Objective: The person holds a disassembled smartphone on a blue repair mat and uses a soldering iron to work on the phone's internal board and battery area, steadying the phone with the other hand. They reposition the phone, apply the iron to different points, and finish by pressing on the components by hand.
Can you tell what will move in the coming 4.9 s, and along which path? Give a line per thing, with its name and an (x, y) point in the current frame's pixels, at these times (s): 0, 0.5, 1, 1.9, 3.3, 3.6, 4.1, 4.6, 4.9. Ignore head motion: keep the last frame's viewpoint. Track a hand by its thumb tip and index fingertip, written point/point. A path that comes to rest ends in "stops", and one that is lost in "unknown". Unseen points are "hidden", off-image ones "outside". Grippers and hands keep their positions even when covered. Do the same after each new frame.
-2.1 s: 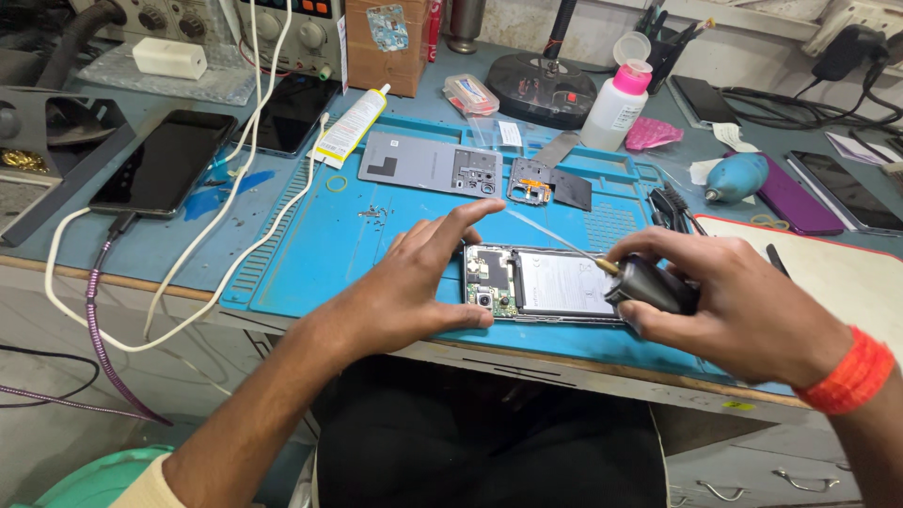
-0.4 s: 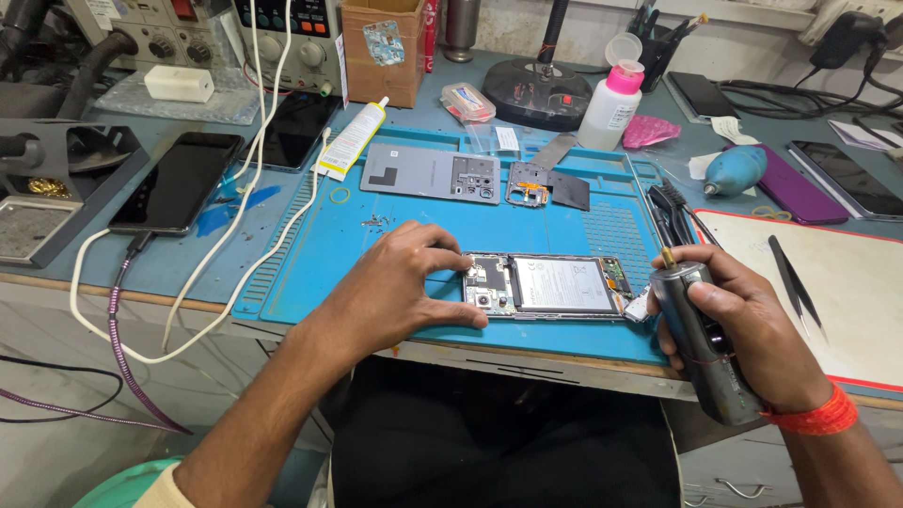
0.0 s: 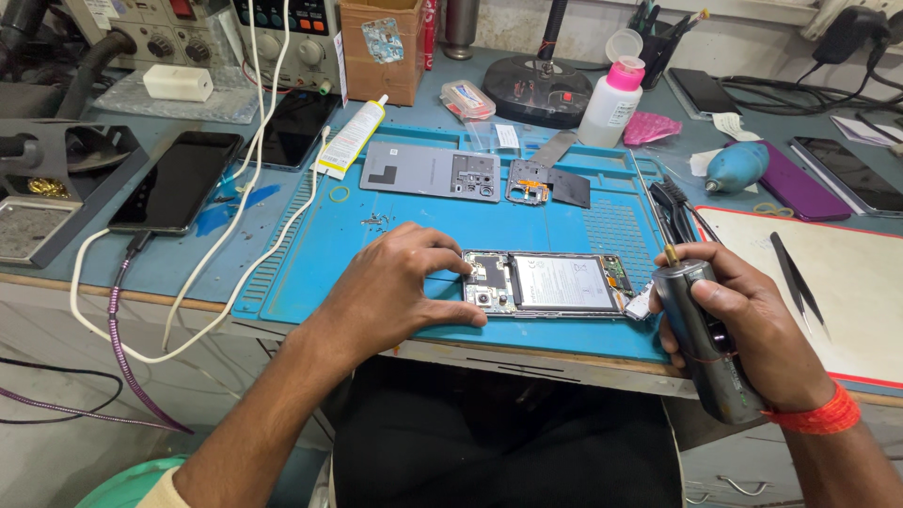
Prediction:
dark electric screwdriver with long thin tip: (703, 336) (703, 337) (704, 338) (702, 339) (635, 330) (637, 334) (637, 337) (660, 330) (653, 331)
left hand: (481, 324)/(461, 279) (466, 280)/(463, 266) (461, 276)/(456, 269) (476, 288)/(467, 260) (516, 286)/(514, 279) (495, 288)/(493, 283) (491, 284)/(489, 274) (455, 260)/(452, 252) (448, 252)/(422, 260)
right hand: (700, 284)/(663, 262) (702, 287)/(664, 263) (701, 285)/(664, 262) (700, 285)/(662, 263) (621, 361)/(596, 302) (625, 367)/(600, 310) (623, 367)/(599, 310) (641, 361)/(623, 306) (633, 361)/(611, 306)

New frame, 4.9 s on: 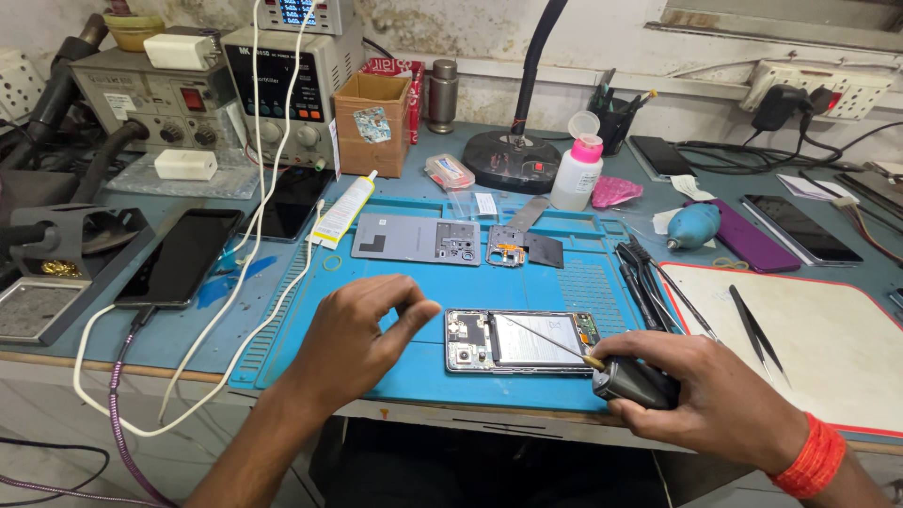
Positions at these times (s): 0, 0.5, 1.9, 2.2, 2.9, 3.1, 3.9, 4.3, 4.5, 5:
dark electric screwdriver with long thin tip: (635, 381) (652, 376) (714, 359) (713, 359) (714, 362) (709, 361) (631, 314) (666, 390) stops
small phone speaker module: (610, 359) (610, 359) (619, 349) (600, 319) (574, 326) (568, 331) (587, 353) stops
left hand: (435, 311)/(410, 319) (331, 365)/(323, 358) (596, 394)/(652, 332) (602, 370)/(629, 305) (589, 368)/(576, 304) (575, 361)/(545, 314) (484, 391)/(501, 283) (464, 383)/(467, 300) (459, 382)/(460, 306) (466, 379)/(466, 297)
right hand: (618, 412)/(594, 357) (633, 403)/(614, 348) (729, 296)/(683, 282) (727, 296)/(681, 283) (727, 296)/(682, 283) (719, 297)/(678, 284) (605, 323)/(633, 289) (531, 349)/(521, 337) (511, 342)/(491, 330) (521, 334)/(496, 323)

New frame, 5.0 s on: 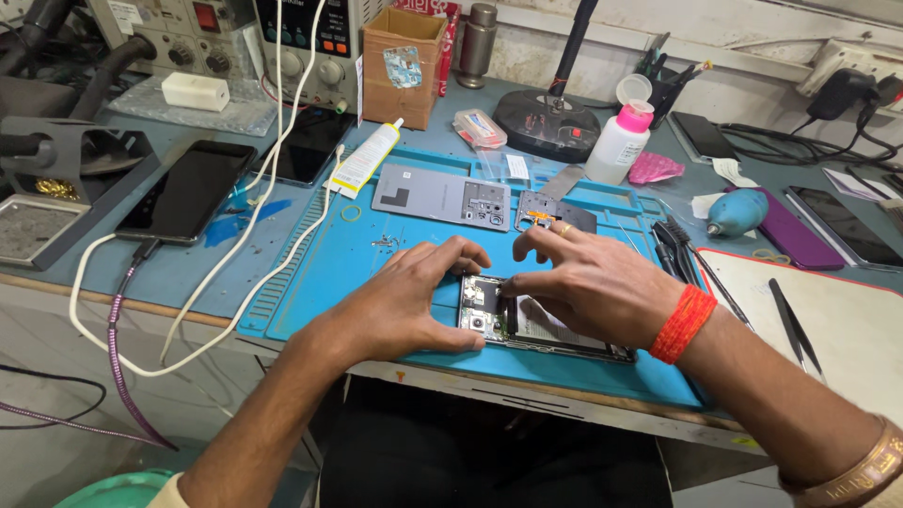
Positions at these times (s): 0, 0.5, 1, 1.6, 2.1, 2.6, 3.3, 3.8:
left hand: (477, 349)/(484, 265) (480, 350)/(483, 262) (479, 348)/(484, 262) (473, 347)/(478, 264) (466, 349)/(466, 271) (456, 348)/(454, 279) stops
right hand: (537, 309)/(512, 295) (513, 306)/(505, 295) (512, 303)/(510, 294) (533, 310)/(510, 302) (521, 317)/(503, 309) (511, 322)/(490, 305) (508, 321)/(486, 320) (498, 327)/(490, 317)

